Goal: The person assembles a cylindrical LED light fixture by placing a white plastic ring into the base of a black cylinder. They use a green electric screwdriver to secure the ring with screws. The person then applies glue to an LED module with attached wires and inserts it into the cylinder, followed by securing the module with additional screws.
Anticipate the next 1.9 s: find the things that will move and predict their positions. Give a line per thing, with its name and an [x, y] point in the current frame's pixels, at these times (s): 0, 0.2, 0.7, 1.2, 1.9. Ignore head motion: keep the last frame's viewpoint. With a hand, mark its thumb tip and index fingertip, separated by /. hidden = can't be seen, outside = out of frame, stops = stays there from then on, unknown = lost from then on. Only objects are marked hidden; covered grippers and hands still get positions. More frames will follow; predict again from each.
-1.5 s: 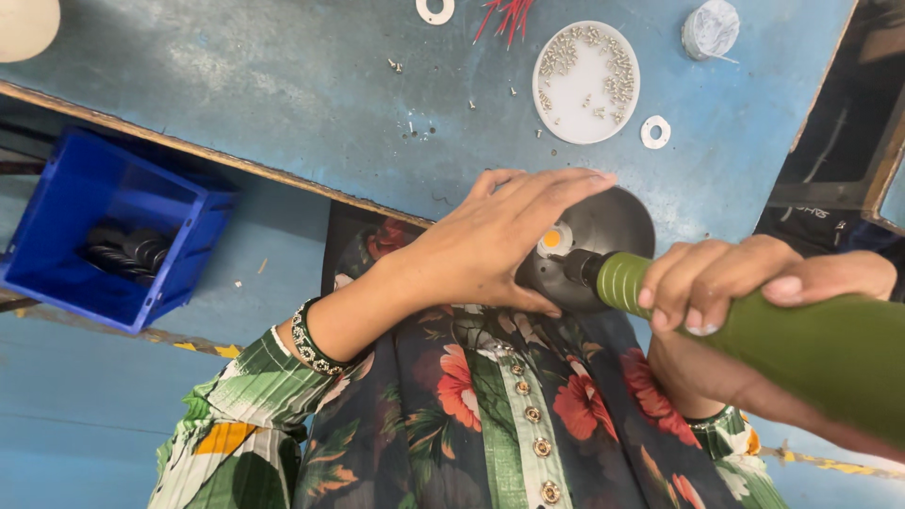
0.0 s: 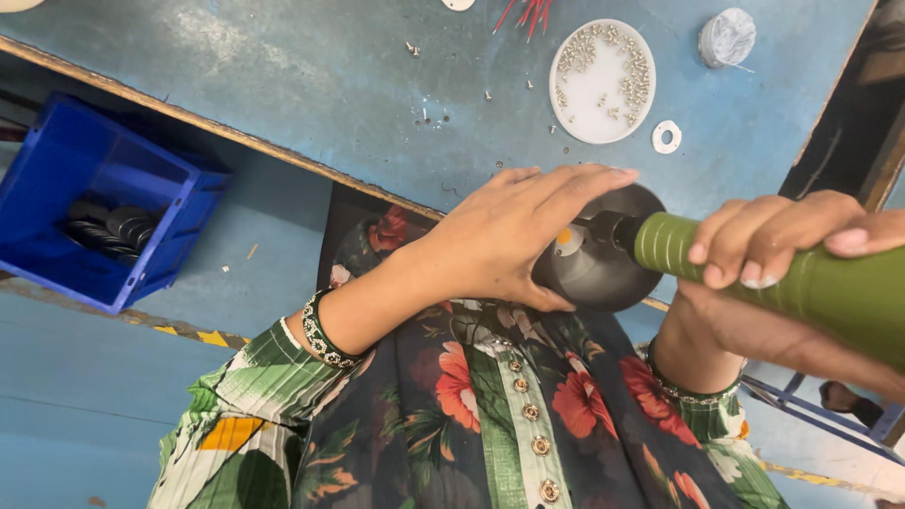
green electric screwdriver: [778, 276] [775, 272] [775, 327] [767, 244] outside
left hand: [559, 316]/[626, 174] [559, 318]/[626, 174] [568, 350]/[639, 211] [567, 308]/[629, 165] [527, 310]/[551, 126]
right hand: outside/[842, 240] outside/[837, 234] [857, 439]/[819, 308] outside/[791, 210] [683, 325]/[800, 284]

